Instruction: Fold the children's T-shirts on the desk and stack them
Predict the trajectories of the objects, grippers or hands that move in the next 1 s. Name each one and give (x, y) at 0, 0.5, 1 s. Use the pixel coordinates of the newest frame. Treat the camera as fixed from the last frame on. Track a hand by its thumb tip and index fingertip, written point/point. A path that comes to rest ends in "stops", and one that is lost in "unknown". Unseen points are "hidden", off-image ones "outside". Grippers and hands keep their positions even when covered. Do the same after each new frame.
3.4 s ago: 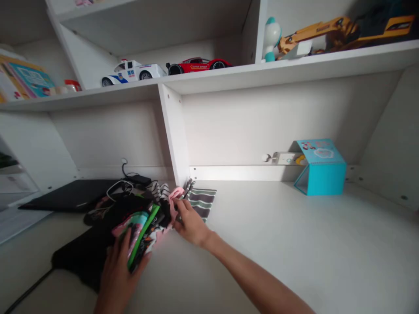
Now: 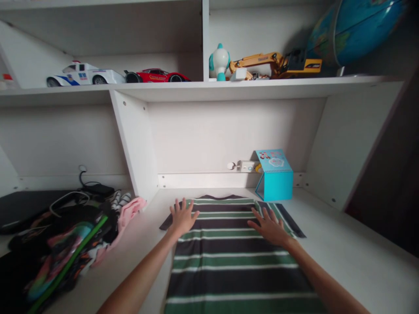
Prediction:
left hand: (199, 212)/(193, 202) (183, 204)/(180, 200) (166, 209)/(164, 201)
right hand: (250, 223)/(254, 210) (241, 221)/(244, 209) (243, 223)/(249, 211)

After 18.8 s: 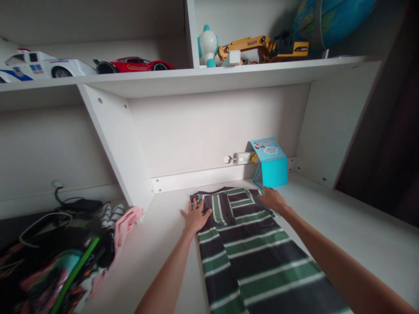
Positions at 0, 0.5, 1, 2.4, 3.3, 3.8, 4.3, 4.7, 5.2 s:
green, dark gray and white striped T-shirt: (252, 244) (249, 247) (245, 250) (240, 258) (237, 256) (233, 243) (241, 256) (247, 264) (253, 287)

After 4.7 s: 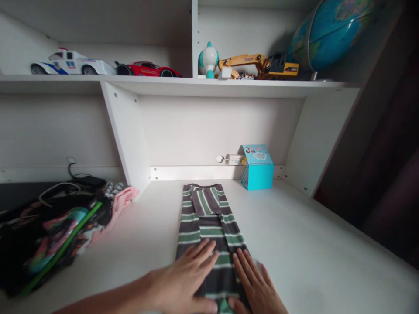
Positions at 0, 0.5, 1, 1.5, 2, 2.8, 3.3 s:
green, dark gray and white striped T-shirt: (211, 237) (210, 252) (205, 252) (209, 225) (209, 226) (210, 240) (214, 237)
left hand: (213, 299)/(222, 252) outside (178, 266)/(178, 277) (190, 196)/(191, 197) (190, 199)/(188, 199) (183, 246)/(189, 238) (223, 254)/(223, 230)

